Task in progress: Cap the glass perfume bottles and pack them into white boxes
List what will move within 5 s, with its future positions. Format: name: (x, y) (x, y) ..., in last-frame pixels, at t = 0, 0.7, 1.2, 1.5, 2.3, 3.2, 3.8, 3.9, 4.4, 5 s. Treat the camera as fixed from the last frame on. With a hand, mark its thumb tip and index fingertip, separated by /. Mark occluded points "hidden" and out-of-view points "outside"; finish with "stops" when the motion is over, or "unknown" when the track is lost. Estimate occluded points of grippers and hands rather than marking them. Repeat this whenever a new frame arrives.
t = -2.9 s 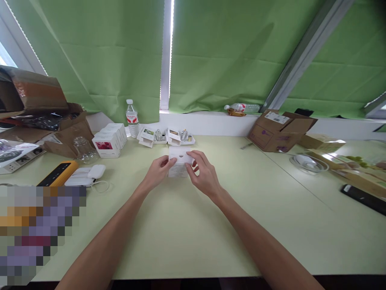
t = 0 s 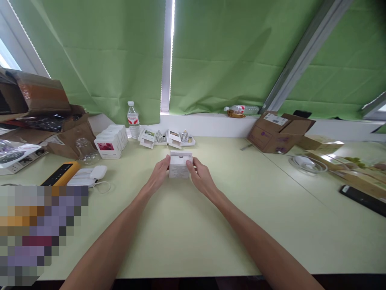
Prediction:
left hand: (170, 156)/(181, 159) (174, 158)/(180, 162) (175, 159)/(176, 165) (175, 159)/(173, 168) (175, 159)/(174, 168) (174, 160)/(177, 154) (180, 164)/(179, 157) stops
right hand: (189, 162)/(185, 162) (189, 162)/(186, 165) (191, 162)/(184, 159) (196, 158)/(181, 158) (191, 159)/(181, 160) (190, 158)/(181, 160) (196, 157)/(181, 160) (197, 157)/(181, 160) (195, 157)/(181, 160) (194, 158)/(184, 162)

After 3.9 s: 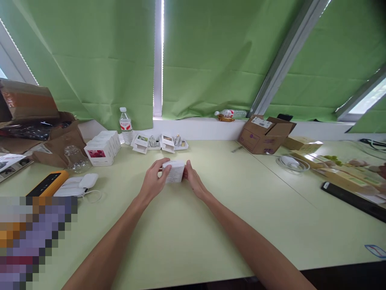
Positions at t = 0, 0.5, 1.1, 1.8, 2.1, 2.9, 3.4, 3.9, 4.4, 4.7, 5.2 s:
left hand: (170, 167)/(171, 161) (170, 165)/(171, 162) (171, 166)/(171, 162) (169, 164)/(171, 162) (169, 164)/(171, 162) (170, 165)/(171, 162) (169, 164)/(171, 162) (168, 165)/(170, 162) (168, 166)/(171, 164) (166, 163)/(171, 164) (169, 164)/(166, 168)
right hand: (189, 161)/(174, 164) (187, 161)/(174, 165) (185, 162)/(176, 166) (184, 162)/(175, 166) (184, 163)/(177, 171) (184, 164)/(178, 173) (183, 164)/(179, 173) (183, 164)/(178, 172) (184, 165)/(178, 172) (183, 165)/(177, 171) (174, 173)/(176, 168)

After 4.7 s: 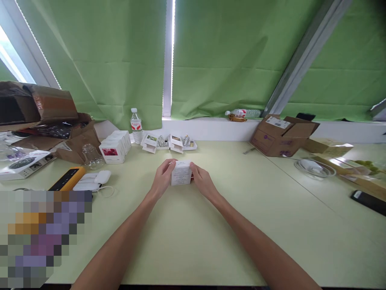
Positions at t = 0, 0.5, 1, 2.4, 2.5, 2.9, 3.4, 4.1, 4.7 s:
white box with green picture: (181, 173) (180, 173) (178, 169) (139, 156) (132, 157) (116, 156) (112, 155) (111, 153) (108, 154)
left hand: (175, 163)/(179, 165) (178, 165)/(175, 168) (176, 165)/(178, 158) (148, 164)/(141, 150) (141, 162)/(133, 149) (126, 161)/(114, 149) (123, 161)/(109, 148) (122, 160)/(107, 148) (119, 159)/(104, 147)
right hand: (192, 165)/(185, 172) (183, 173)/(184, 169) (182, 176)/(183, 166) (176, 189)/(175, 181) stops

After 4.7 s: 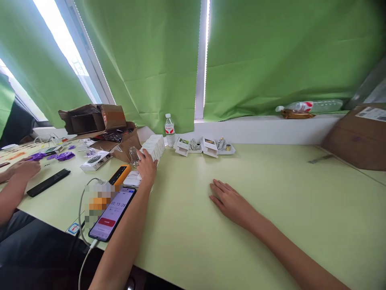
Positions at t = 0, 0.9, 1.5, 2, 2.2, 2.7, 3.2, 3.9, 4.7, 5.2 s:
white box with yellow flower picture: (209, 147) (209, 147) (209, 147) (209, 147) (209, 147) (209, 147) (209, 147) (209, 147) (208, 170) (206, 174)
coiled silvery cord: (221, 144) (221, 144) (221, 144) (221, 144) (221, 144) (221, 144) (221, 144) (221, 144) (225, 169) (224, 175)
small glass perfume bottle: (229, 147) (229, 147) (229, 147) (229, 147) (229, 147) (229, 147) (229, 147) (229, 147) (235, 173) (235, 180)
white paper sheet: (226, 152) (226, 152) (226, 152) (226, 152) (226, 152) (226, 152) (226, 152) (228, 154) (233, 178) (235, 184)
left hand: (156, 161)/(145, 150) (153, 159)/(141, 152) (155, 168)/(146, 167) (181, 173)/(174, 168) (198, 184)/(192, 173) (199, 186)/(194, 175) (200, 186)/(194, 176) (200, 186)/(194, 176) (198, 174)/(192, 164) (208, 185)/(207, 172)
right hand: (212, 197)/(211, 187) (211, 198)/(210, 187) (213, 199)/(210, 187) (213, 199)/(211, 187) (214, 195)/(211, 185) (221, 172)/(223, 167) (222, 162)/(223, 152) (224, 162)/(222, 161) (225, 189)/(229, 196) (222, 193)/(226, 201)

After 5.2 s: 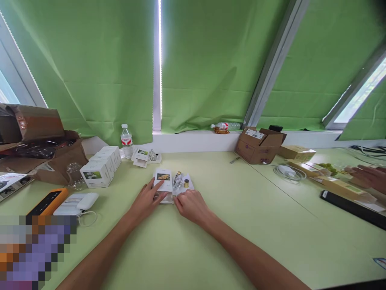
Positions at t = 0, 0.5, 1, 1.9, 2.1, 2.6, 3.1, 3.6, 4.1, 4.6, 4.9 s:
coiled silvery cord: (178, 181) (179, 180) (181, 178) (178, 170) stops
small glass perfume bottle: (186, 184) (187, 183) (185, 181) hidden hidden (181, 173) stops
white paper sheet: (183, 188) (185, 178) stops
left hand: (165, 193)/(164, 181) (170, 202)/(166, 183) (172, 205)/(167, 185) (172, 208)/(166, 187) (171, 206)/(167, 188) (166, 195)/(166, 187) (159, 185)/(159, 178) (162, 187)/(162, 184) (159, 182)/(159, 180) stops
right hand: (177, 199)/(181, 205) (179, 188)/(187, 177) (174, 183)/(186, 180) (177, 174)/(181, 173) (176, 171)/(180, 170) (183, 172)/(185, 171) (175, 189)/(174, 191) (176, 188)/(173, 184) (175, 185)/(171, 189) (176, 185)/(172, 188) (177, 184)/(172, 186)

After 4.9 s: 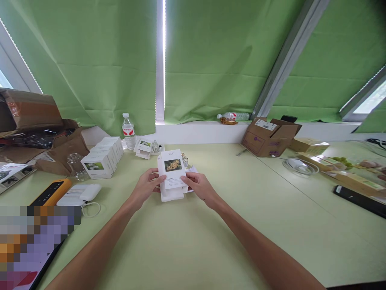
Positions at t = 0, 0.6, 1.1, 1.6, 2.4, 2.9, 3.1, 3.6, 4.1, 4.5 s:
left hand: (166, 175)/(164, 171) (168, 177)/(168, 170) (169, 177)/(167, 171) (166, 174)/(165, 170) (162, 172)/(161, 165) (170, 179)/(170, 165) (174, 188)/(172, 167) (170, 182)/(169, 167) (169, 181)/(167, 165) (167, 177)/(170, 165)
right hand: (183, 177)/(178, 179) (182, 181)/(177, 179) (182, 182)/(177, 180) (182, 179)/(177, 175) (181, 191)/(176, 172) (185, 183)/(180, 170) (185, 182)/(181, 169) (185, 187)/(179, 169) (181, 195)/(177, 169) (183, 188)/(178, 168)

